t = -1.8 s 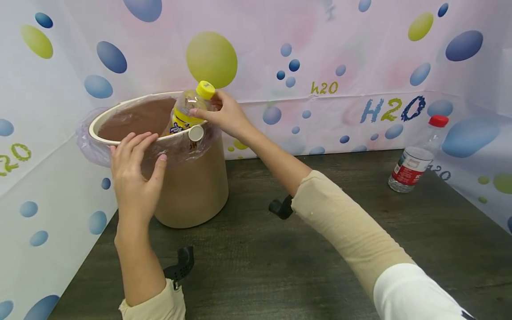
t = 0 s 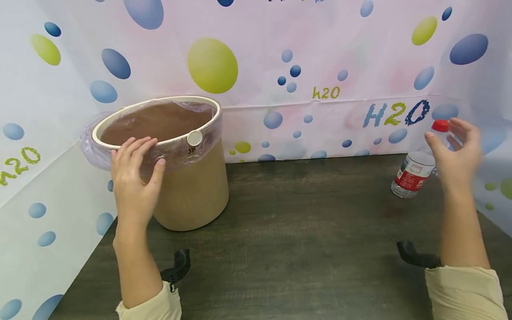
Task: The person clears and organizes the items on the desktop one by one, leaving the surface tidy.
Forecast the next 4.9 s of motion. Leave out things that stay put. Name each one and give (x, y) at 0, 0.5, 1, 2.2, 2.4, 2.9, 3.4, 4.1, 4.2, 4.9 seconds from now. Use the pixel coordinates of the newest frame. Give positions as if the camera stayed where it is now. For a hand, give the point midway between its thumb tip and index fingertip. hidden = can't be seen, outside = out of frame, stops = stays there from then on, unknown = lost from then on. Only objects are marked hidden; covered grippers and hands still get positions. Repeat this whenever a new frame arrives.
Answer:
clear water bottle with red cap and label: (418, 162) (418, 162) (418, 161) (367, 153) (360, 153) (337, 151) (307, 138) (283, 123) (281, 122) (285, 103)
right hand: (441, 124) (439, 148) (431, 151) (375, 143) (368, 143) (343, 142) (314, 128) (290, 112) (289, 111) (297, 92)

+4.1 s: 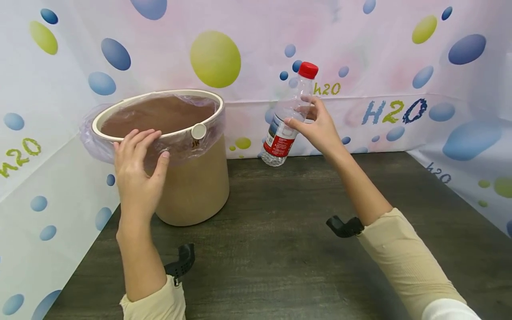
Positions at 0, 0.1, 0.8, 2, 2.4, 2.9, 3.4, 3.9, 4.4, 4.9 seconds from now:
clear water bottle with red cap and label: (289, 118) (287, 117) (291, 98) (256, 77) (238, 81) (230, 86) (219, 89) (208, 96) (200, 101) hidden
right hand: (294, 108) (292, 107) (302, 87) (274, 71) (257, 74) (247, 79) (237, 80) (225, 85) (215, 90) unknown

